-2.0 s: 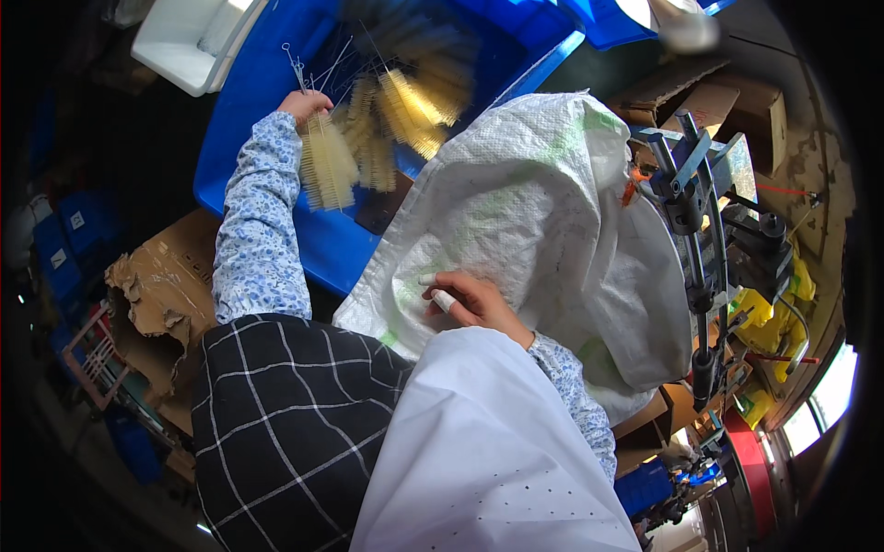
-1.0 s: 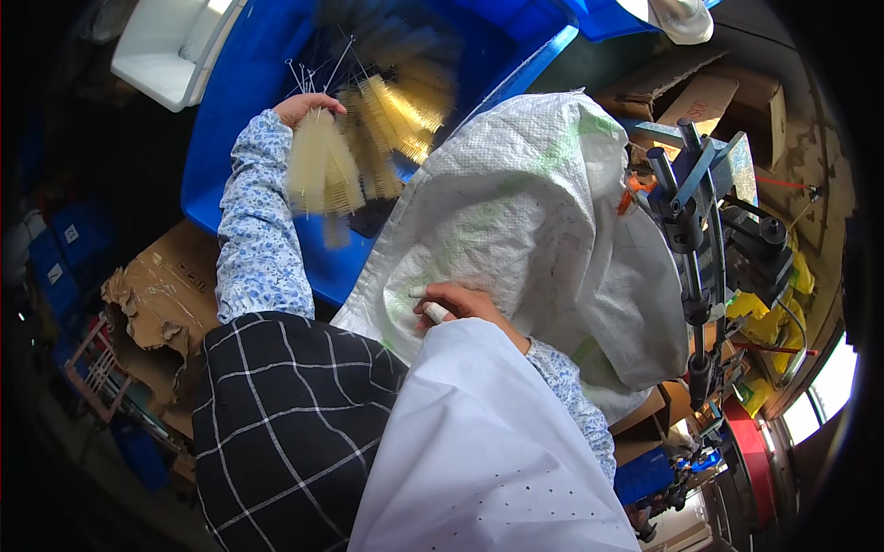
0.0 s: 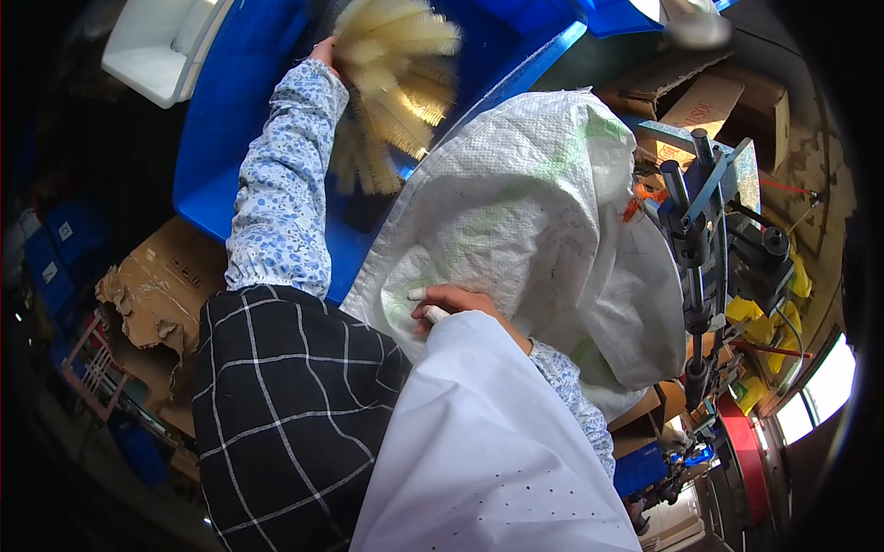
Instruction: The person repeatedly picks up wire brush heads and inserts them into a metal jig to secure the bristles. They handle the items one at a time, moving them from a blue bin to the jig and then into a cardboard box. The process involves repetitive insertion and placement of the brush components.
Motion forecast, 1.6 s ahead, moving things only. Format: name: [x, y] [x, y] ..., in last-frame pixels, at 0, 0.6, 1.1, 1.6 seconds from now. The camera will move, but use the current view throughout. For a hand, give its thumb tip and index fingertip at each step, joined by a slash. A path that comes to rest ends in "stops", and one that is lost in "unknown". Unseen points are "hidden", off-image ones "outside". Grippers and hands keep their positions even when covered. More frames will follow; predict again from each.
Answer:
bunch of yellow wire bottle brushes: [391, 48] [369, 83] stops
left hand: [336, 37]/[353, 37] [327, 53]/[315, 73] [320, 91]/[306, 95] [356, 118]/[309, 112]

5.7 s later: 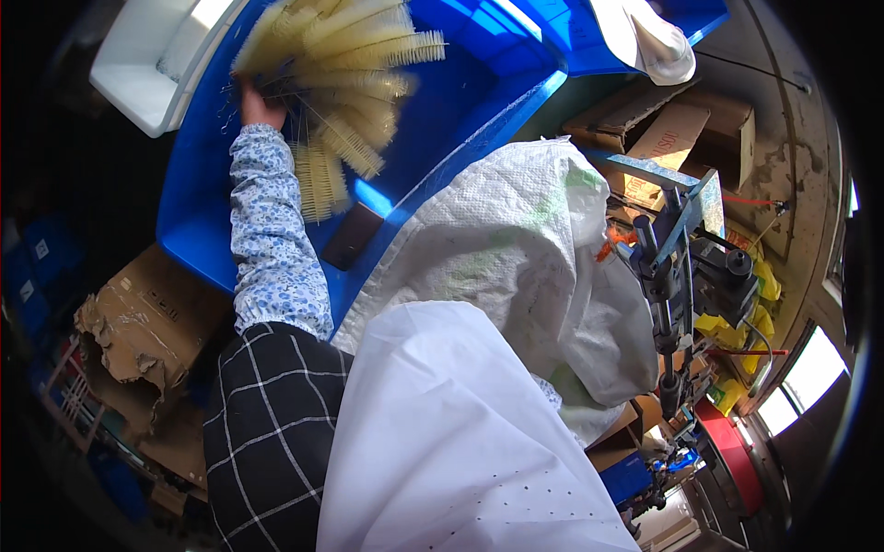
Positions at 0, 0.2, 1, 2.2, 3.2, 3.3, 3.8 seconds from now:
bunch of yellow wire bottle brushes: [336, 52] [324, 73] [463, 268] [457, 276] [499, 330] [511, 322] [511, 322]
left hand: [239, 69]/[264, 57] [194, 100]/[212, 83] [527, 360]/[571, 358] [200, 279]/[193, 237] [455, 325]/[424, 256] [442, 381]/[415, 307] outside

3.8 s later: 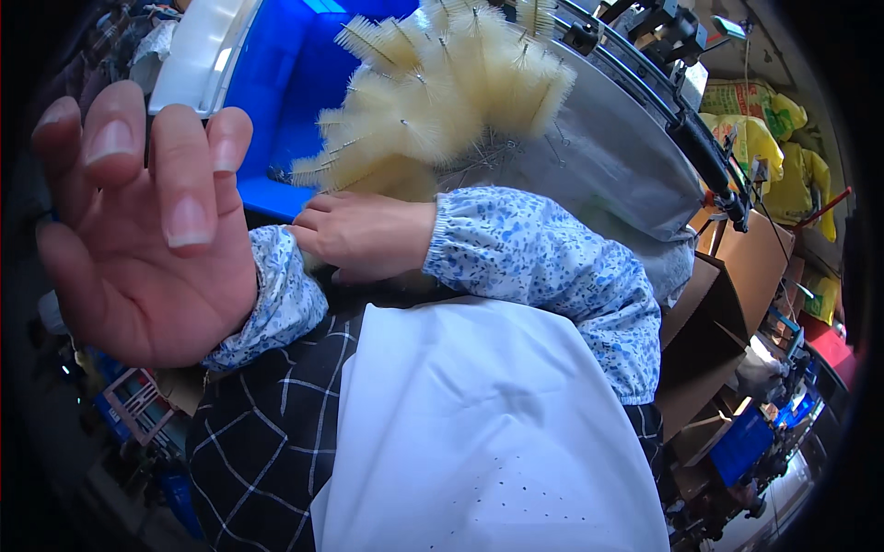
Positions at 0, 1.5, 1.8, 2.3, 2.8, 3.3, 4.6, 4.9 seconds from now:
yellow wire bottle brush: hidden [545, 221] [734, 211] [696, 97] [694, 92] [691, 91] [692, 80] [683, 70]
yellow wire bottle brush: hidden [285, 169] [467, 129] hidden hidden hidden hidden hidden
yellow wire bottle brush: hidden hidden hidden hidden [501, 109] [552, 29] [633, 119] [601, 98]
left hand: [58, 269]/[73, 114] [181, 163]/[182, 121] [430, 118]/[498, 75] [509, 134]/[522, 109] [488, 107]/[512, 90] [546, 51]/[573, 36] [570, 77]/[622, 48] [532, 53]/[575, 14]
right hand: [344, 270]/[306, 242] [532, 224]/[535, 197] [721, 215]/[724, 199] [711, 121]/[704, 98] [709, 113]/[702, 92] [707, 114]/[698, 91] [707, 123]/[721, 113] [701, 114]/[712, 105]

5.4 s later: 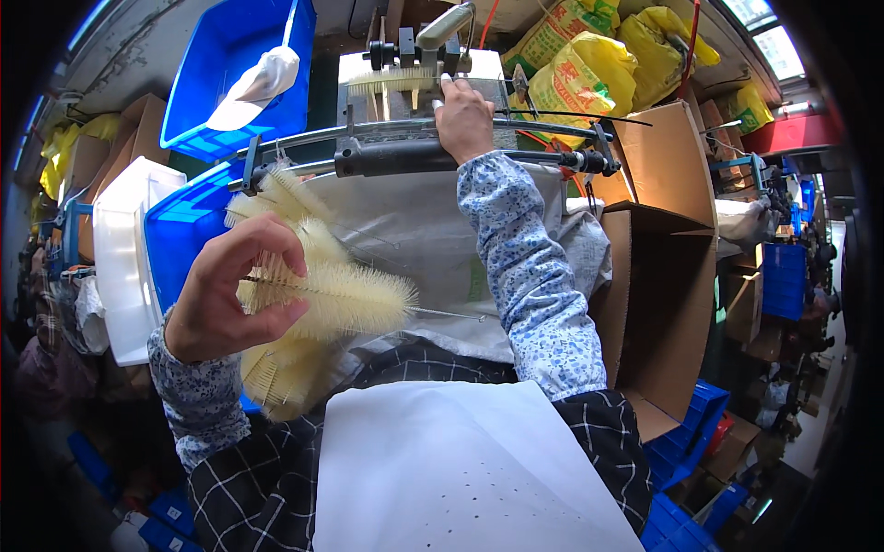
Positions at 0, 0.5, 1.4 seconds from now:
yellow wire bottle brush: [396, 81] [486, 84] hidden
yellow wire bottle brush: [345, 298] [289, 273] [402, 263]
left hand: [291, 307]/[292, 268] [244, 291]/[238, 257] [384, 272]/[393, 218]
right hand: [440, 104]/[447, 81] [523, 106]/[526, 88] [422, 256]/[398, 240]

